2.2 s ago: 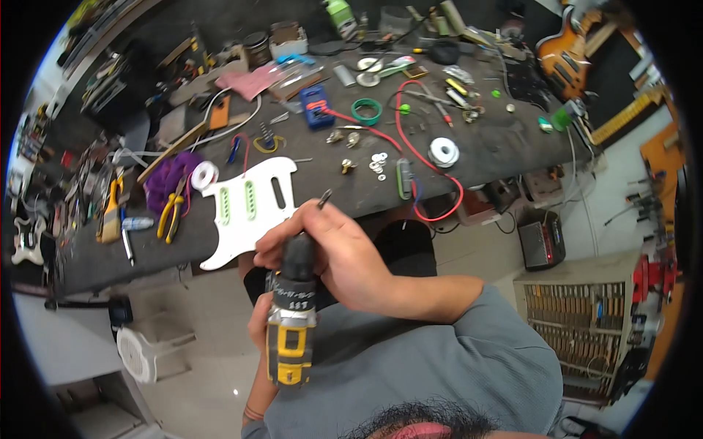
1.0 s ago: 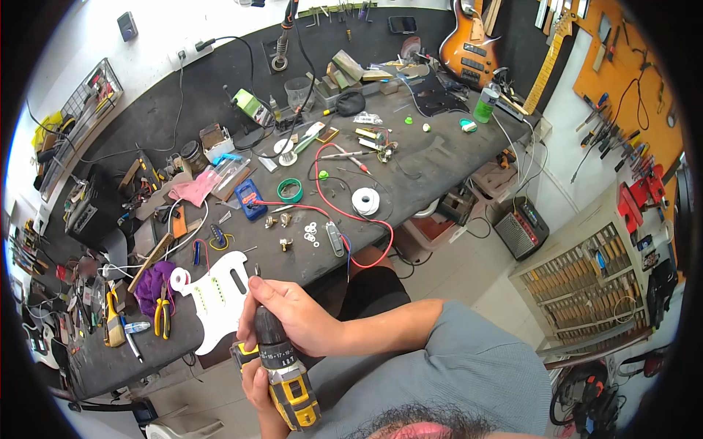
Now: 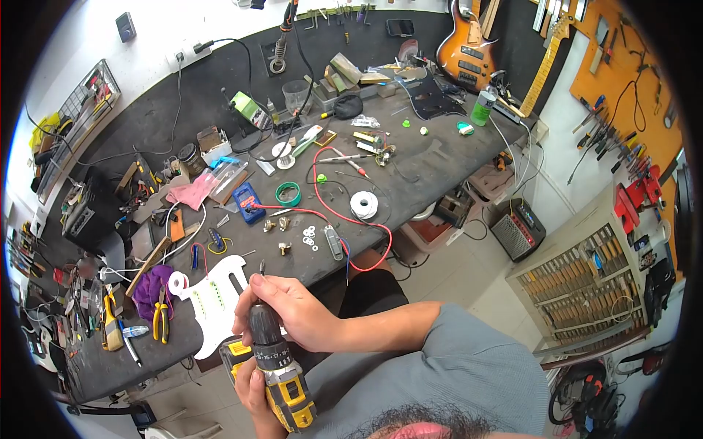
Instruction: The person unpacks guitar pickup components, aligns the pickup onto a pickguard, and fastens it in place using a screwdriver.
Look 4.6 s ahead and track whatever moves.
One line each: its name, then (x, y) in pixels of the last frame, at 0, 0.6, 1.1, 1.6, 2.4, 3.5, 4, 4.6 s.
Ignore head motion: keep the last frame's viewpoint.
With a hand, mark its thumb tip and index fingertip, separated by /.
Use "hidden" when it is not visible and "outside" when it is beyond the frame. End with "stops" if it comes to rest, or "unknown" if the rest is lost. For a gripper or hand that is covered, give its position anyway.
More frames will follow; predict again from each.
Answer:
yellow and black cordless drill: (280, 371) (200, 353) (197, 232) (191, 216) (206, 325) (218, 384) (209, 398) (210, 393)
metal drill bit: (263, 268) (328, 102) (353, 55) (322, 16) hidden hidden hidden hidden
left hand: (264, 380)/(253, 358) (222, 354)/(191, 332) (216, 250)/(218, 231) (206, 231)/(208, 218) (224, 349)/(192, 297) (247, 396)/(201, 364) (235, 407)/(190, 379) (236, 403)/(191, 376)
right hand: (256, 277)/(241, 313) (398, 136)/(405, 135) (354, 56)/(357, 56) (331, 15)/(333, 16) (304, 147)/(298, 144) (214, 315)/(221, 315) (197, 328)/(200, 329) (204, 324)/(209, 325)

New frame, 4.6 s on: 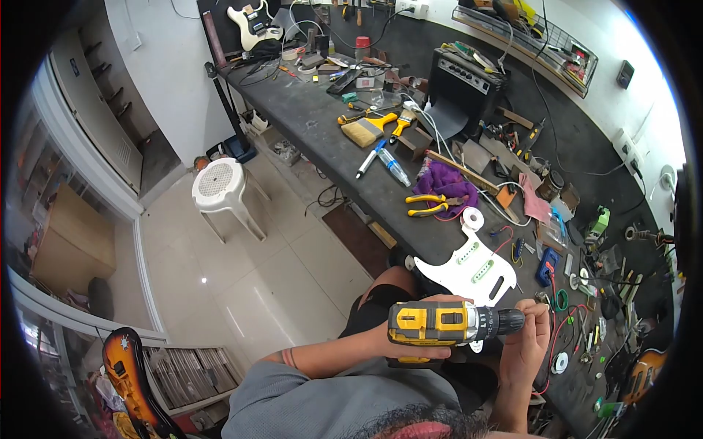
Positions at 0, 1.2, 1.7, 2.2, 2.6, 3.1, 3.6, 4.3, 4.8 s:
yellow and black cordless drill: (448, 324) (464, 337) (489, 322) (503, 333) (503, 345) (504, 365) (485, 365) (462, 350) (450, 353)
short metal driver bit: hidden hidden (599, 335) (601, 354) (594, 346) (583, 334) (563, 314) hidden hidden
left hand: (447, 353)/(466, 302) (486, 375)/(495, 320) (506, 368)/(518, 332) (519, 380)/(526, 352) (490, 383)/(498, 350) (505, 388)/(535, 338) (482, 359)/(524, 343) (452, 347)/(488, 323) (441, 358)/(473, 320)
right hand: (529, 313)/(528, 316) (602, 368)/(603, 368) (599, 337)/(587, 345) (600, 352)/(590, 353) (600, 354)/(592, 343) (589, 336)/(577, 340) (568, 314)/(556, 318) (548, 290)/(529, 297) (518, 294)/(518, 281)

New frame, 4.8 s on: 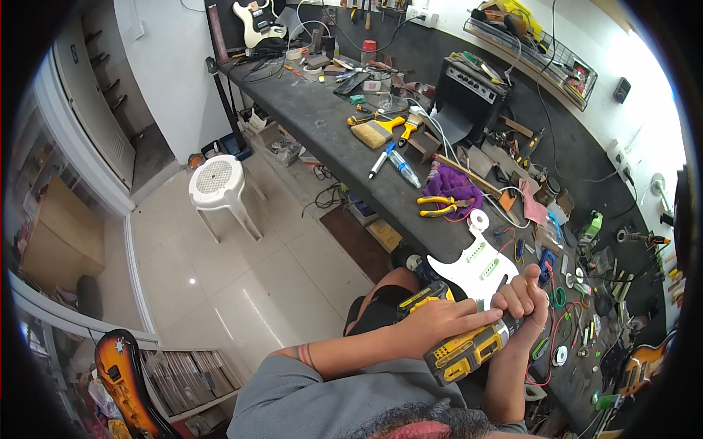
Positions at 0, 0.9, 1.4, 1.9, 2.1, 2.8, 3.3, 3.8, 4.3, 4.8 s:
yellow and black cordless drill: (472, 342) (463, 190) (442, 178) (448, 180) stops
yellow and black screwdriver: (366, 109) (366, 109) (366, 109) (366, 109) (366, 109) (366, 109) (366, 109) (366, 109) (374, 109) (330, 96)
left hand: (467, 347)/(499, 307) (451, 180)/(477, 162) (452, 168)/(464, 150) (459, 170)/(472, 157) (460, 171)/(472, 158) (454, 142)/(462, 126) (328, 105)/(323, 97) (330, 104)/(325, 99) (364, 106)/(371, 102) (329, 86)/(334, 95)
right hand: (535, 283)/(535, 272) (511, 144)/(509, 139) (417, 16)/(420, 15) (413, 4)/outside (414, 4)/outside (391, 17)/(383, 9) (352, 132)/(358, 124) (353, 139)/(358, 134) (353, 121)/(353, 113) (368, 201)/(363, 216)

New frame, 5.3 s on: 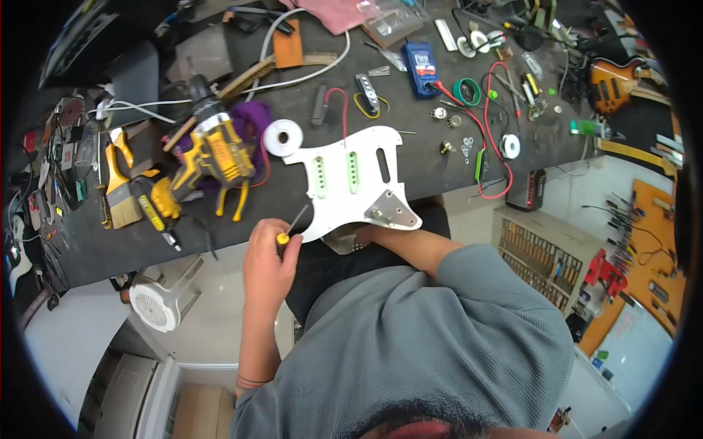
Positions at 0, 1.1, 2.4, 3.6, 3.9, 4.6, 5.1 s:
white pickguard with green pickups: (351, 184) (414, 259) (427, 244) (403, 255) (401, 261) (408, 272) (409, 271)
yellow and black screwdriver: (285, 237) (342, 299) (393, 263) (369, 288) (361, 287) (362, 306) (363, 305)
left hand: (295, 238)/(284, 235) (373, 312)/(354, 317) (396, 276)/(403, 264) (375, 298)/(377, 282) (371, 297)/(370, 282) (362, 309)/(371, 291) (364, 311)/(372, 296)
right hand: (350, 219)/(348, 202) (440, 269)/(465, 260) (439, 242)/(433, 229) (410, 261)/(402, 248) (414, 268)/(399, 255) (397, 268)/(391, 260) (399, 269)/(391, 263)

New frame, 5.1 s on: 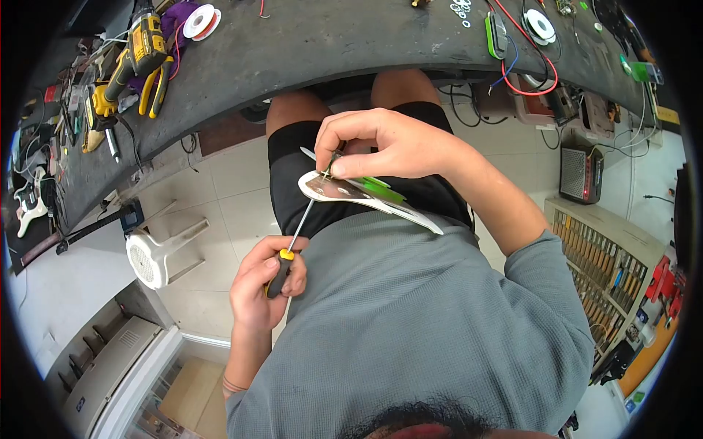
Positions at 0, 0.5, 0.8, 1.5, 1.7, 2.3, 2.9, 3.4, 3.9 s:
left hand: (271, 259)/(300, 240) (296, 256)/(284, 228) (295, 256)/(297, 245) (294, 254)/(286, 236) (274, 255)/(299, 237) (272, 251)/(292, 227) (267, 254)/(287, 232) (270, 251)/(286, 235) (277, 246)/(297, 238)

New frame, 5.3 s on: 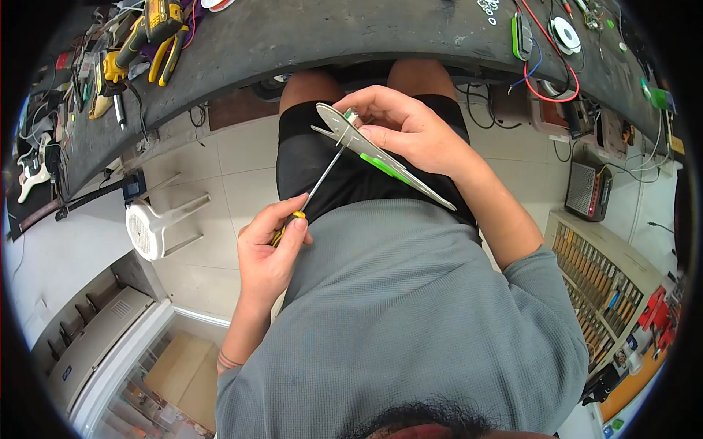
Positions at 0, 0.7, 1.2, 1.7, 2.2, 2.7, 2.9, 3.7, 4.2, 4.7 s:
yellow and black screwdriver: (299, 215) (303, 216) (303, 223) (306, 211) (306, 217) (314, 215) (315, 220) (314, 218) (311, 212) (309, 211)
left hand: (301, 221)/(305, 198) (300, 222)/(305, 202) (287, 219)/(317, 211) (302, 220)/(303, 205) (308, 219)/(302, 196) (322, 221)/(312, 202) (306, 207)/(317, 195) (308, 209)/(315, 199) (307, 211)/(308, 197) (303, 212)/(300, 196)
right hand: (359, 135)/(336, 109) (357, 137)/(335, 115) (361, 136)/(335, 123) (359, 134)/(340, 126) (362, 130)/(343, 122) stops

